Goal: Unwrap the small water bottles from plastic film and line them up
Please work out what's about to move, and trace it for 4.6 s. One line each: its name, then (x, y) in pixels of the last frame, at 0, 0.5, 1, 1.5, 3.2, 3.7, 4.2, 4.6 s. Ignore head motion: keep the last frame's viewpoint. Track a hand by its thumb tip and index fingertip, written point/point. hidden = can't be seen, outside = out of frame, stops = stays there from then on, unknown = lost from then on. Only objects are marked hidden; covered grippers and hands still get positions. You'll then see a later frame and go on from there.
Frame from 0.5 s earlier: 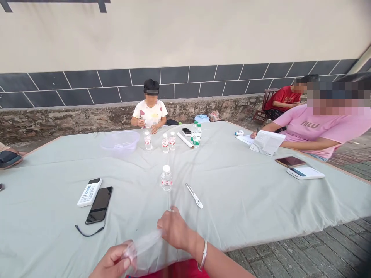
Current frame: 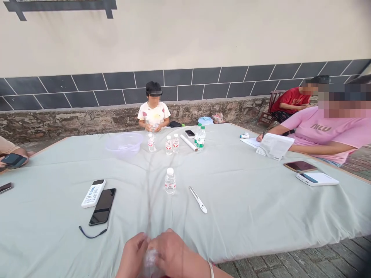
small water bottle with red label: (170, 181) (170, 181) (170, 181) (170, 181) (161, 148) stops
clear plastic film: (151, 261) (152, 243) (158, 237) (162, 228) hidden hidden (126, 162) (131, 145)
left hand: (150, 237)/(146, 249) (153, 234)/(151, 244) (159, 246)/(164, 244) (158, 237)/(156, 222) unknown
right hand: (155, 257)/(152, 258) (147, 242)/(146, 243) (155, 232)/(149, 233) (159, 229)/(160, 225) (159, 155)/(163, 152) (160, 163)/(162, 157) (168, 181)/(165, 177) (168, 183)/(165, 178)

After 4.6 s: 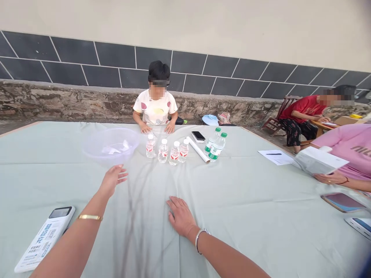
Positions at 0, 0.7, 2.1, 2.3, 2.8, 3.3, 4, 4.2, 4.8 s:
small water bottle with red label: (151, 146) (151, 146) (149, 145) (150, 151) (164, 241) (161, 240) (156, 224) (154, 229) (152, 242)
clear plastic film: (150, 148) (150, 148) (149, 145) (149, 152) (160, 242) (160, 244) (160, 240) (159, 248) (154, 266)
white utility knife: (214, 251) (214, 251) (214, 251) (214, 251) (214, 251) (214, 251) (212, 255) (184, 237) outside
left hand: (120, 163)/(121, 164) (123, 261)/(121, 234) (127, 260)/(126, 231) (126, 256)/(126, 231) (125, 253)/(124, 230) (162, 257)/(156, 227) (160, 229)/(154, 231) (158, 232)/(152, 237) (147, 238)/(149, 244)
right hand: (168, 212)/(163, 202) (168, 211)/(164, 201) (146, 149)/(152, 144) (146, 156)/(152, 151) (156, 256)/(157, 229) (158, 256)/(160, 229) (212, 243)/(204, 246) (185, 226)/(178, 222) outside/(198, 276)

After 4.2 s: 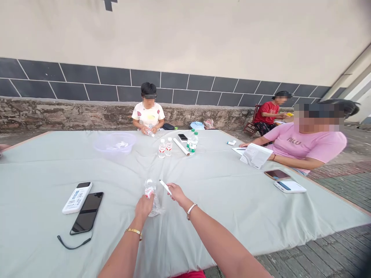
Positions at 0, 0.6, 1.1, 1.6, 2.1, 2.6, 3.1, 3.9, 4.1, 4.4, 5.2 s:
small water bottle with red label: (150, 192) (148, 199) (145, 196) (147, 201) (146, 201) (146, 193) (159, 191) (170, 193) (170, 182) (165, 182) (167, 185)
clear plastic film: (152, 198) (149, 205) (149, 208) (148, 211) (143, 207) (141, 208) (139, 209) (128, 215) (129, 219) (132, 224) (127, 243)
white utility knife: (166, 188) (176, 213) (183, 204) (183, 202) (186, 208) stops
left hand: (152, 193)/(148, 200) (145, 196)/(146, 203) (154, 195)/(146, 190) (147, 191)/(142, 193) (128, 195)/(133, 199) unknown
right hand: (168, 187)/(165, 187) (182, 211)/(176, 211) (189, 213)/(185, 203) (186, 213)/(182, 202) (181, 216)/(176, 204) (135, 208)/(134, 205) (156, 202)/(157, 191) (168, 194)/(170, 191) (166, 188)/(169, 183) (162, 189)/(167, 179) (137, 243)/(133, 241)

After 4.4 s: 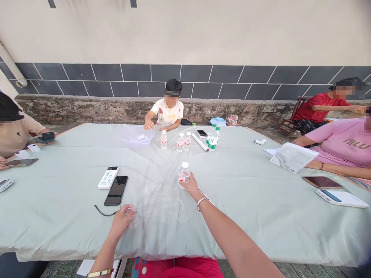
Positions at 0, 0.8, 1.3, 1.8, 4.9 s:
small water bottle with red label: (184, 175) (173, 142) stops
clear plastic film: (154, 207) (151, 219) (158, 212) (163, 234) (138, 133)
left hand: (136, 210)/(132, 206) (147, 214)/(145, 215) (143, 205)/(143, 210) (164, 217)/(161, 228) (138, 137)/(138, 137)
right hand: (180, 181)/(185, 173) (158, 225)/(154, 222) (171, 214)/(175, 219) (169, 229)/(164, 226) (160, 150)/(164, 147)

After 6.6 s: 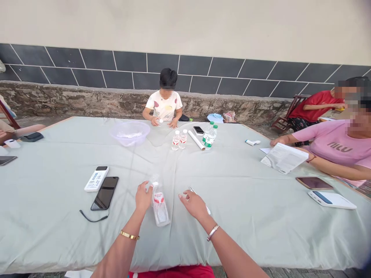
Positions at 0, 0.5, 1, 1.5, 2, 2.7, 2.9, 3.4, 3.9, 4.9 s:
small water bottle with red label: (159, 205) (159, 205) (159, 205) (159, 205) (160, 204) (168, 193) (171, 199) (178, 197) (183, 198) (181, 181)
clear plastic film: (158, 202) (158, 202) (157, 204) (156, 203) (158, 207) (153, 202) (153, 208) (150, 218) (143, 215) (150, 216)
white utility knife: (200, 200) (185, 192) (164, 200) (194, 196) (198, 201) stops
left hand: (152, 186)/(150, 183) (155, 202)/(153, 206) (150, 201)/(150, 203) (146, 202)/(145, 206) (157, 208)/(153, 212) (149, 216)/(146, 218) (141, 215)/(138, 218) (124, 219)/(121, 221) (113, 218)/(111, 208) (144, 226)/(138, 230)
right hand: (180, 197)/(183, 197) (189, 193)/(184, 194) (169, 203)/(164, 202) (198, 202)/(193, 197) (166, 222)/(163, 211) (160, 212)/(158, 206) (166, 207)/(166, 199) (175, 202)/(181, 186) (178, 198)/(181, 188) (155, 238)/(151, 205)

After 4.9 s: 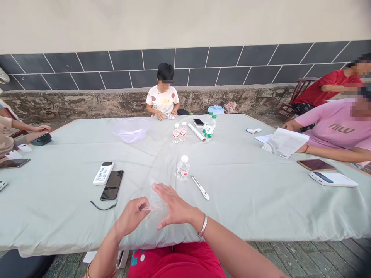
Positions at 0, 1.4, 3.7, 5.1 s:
clear plastic film: (154, 201) (164, 201) (164, 195) (138, 142)
left hand: (150, 209)/(145, 212) (162, 198)/(165, 197) (163, 199)/(163, 199) (140, 143)/(135, 140)
right hand: (160, 219)/(155, 192) (166, 204)/(163, 195) (178, 167)/(179, 161) (180, 170)/(181, 165)

